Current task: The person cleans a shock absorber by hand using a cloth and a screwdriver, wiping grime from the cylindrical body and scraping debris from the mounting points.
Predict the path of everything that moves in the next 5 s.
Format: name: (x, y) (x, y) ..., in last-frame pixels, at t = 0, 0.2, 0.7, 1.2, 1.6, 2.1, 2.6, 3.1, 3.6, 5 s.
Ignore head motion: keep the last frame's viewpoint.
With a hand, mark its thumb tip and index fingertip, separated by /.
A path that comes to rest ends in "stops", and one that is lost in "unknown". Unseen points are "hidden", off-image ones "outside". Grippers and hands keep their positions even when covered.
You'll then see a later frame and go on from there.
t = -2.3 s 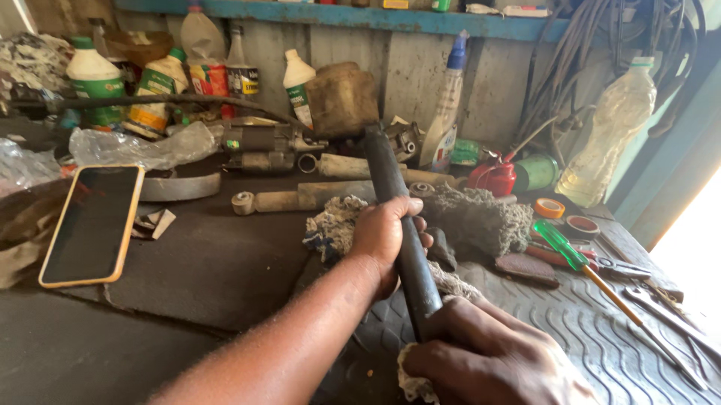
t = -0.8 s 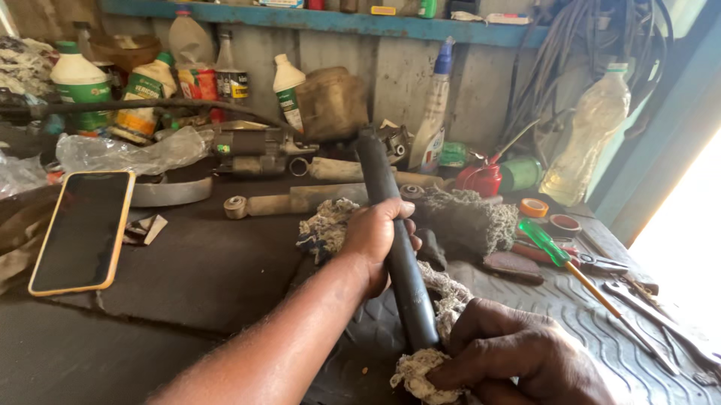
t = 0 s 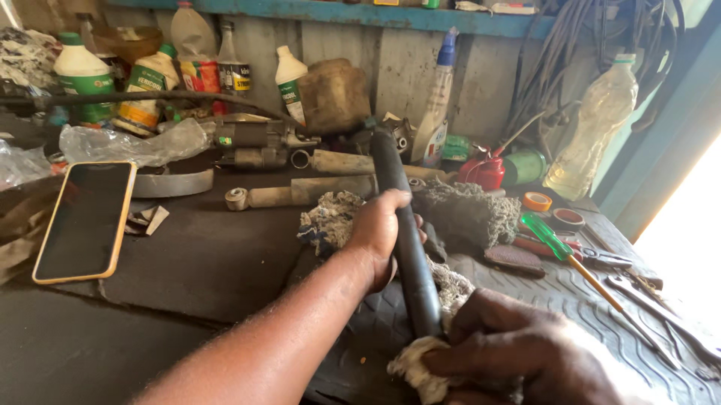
black shock absorber: (406, 241) (415, 246) (420, 237) (422, 237) (432, 243) (426, 239) (428, 233) (430, 233) (428, 237) (385, 228)
off-white stringy cloth: (437, 333) (462, 329) (453, 362) (451, 338) (509, 300) (452, 361) (478, 324) (475, 351) (472, 351) (465, 282)
left hand: (407, 192)/(413, 204) (420, 193)/(421, 208) (431, 201)/(409, 200) (439, 208)/(412, 204) (445, 213)/(415, 203) (442, 208)/(407, 199) (447, 217)/(413, 201) (451, 218)/(413, 204) (447, 219)/(412, 202) (396, 198)/(340, 171)
right hand: (457, 401)/(440, 365) (476, 400)/(490, 382) (477, 396)/(468, 364) (463, 381)/(455, 357) (538, 287)/(519, 255) (471, 392)/(455, 339) (483, 337)/(489, 327) (496, 369)/(469, 323) (484, 369)/(487, 352) (515, 290)/(503, 262)

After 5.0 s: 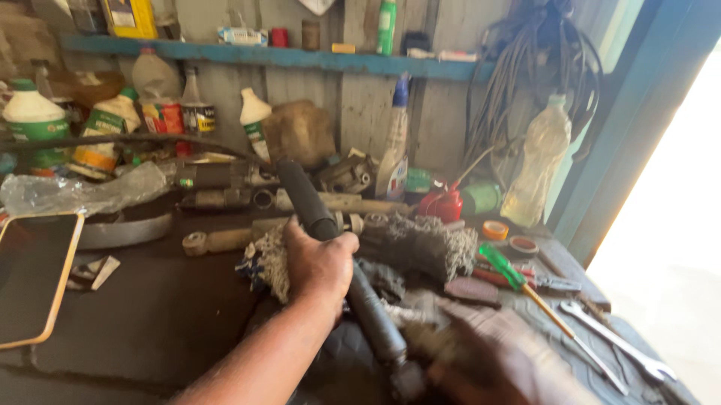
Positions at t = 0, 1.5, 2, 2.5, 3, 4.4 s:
black shock absorber: (342, 268) (358, 270) (360, 271) (361, 266) (359, 270) (366, 269)
off-white stringy cloth: (422, 317) (399, 339) stops
reddish-brown sandpaper piece: (472, 291) hidden hidden hidden hidden (414, 396)
left hand: (351, 238)/(297, 213) (367, 246)/(323, 220) (370, 248)/(326, 218) (371, 245)/(323, 216) (367, 246)/(322, 218) (373, 249)/(332, 221)
right hand: (469, 322)/(458, 294) (453, 373)/(439, 350) outside/(408, 383) outside/(411, 388) outside/(404, 402) (433, 400)/(412, 384)

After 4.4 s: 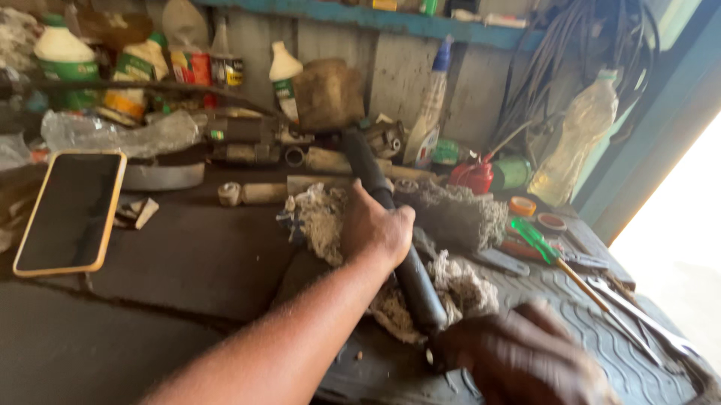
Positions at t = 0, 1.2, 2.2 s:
right hand: (464, 359)/(446, 341) (471, 352)/(454, 331) (463, 382)/(443, 356)

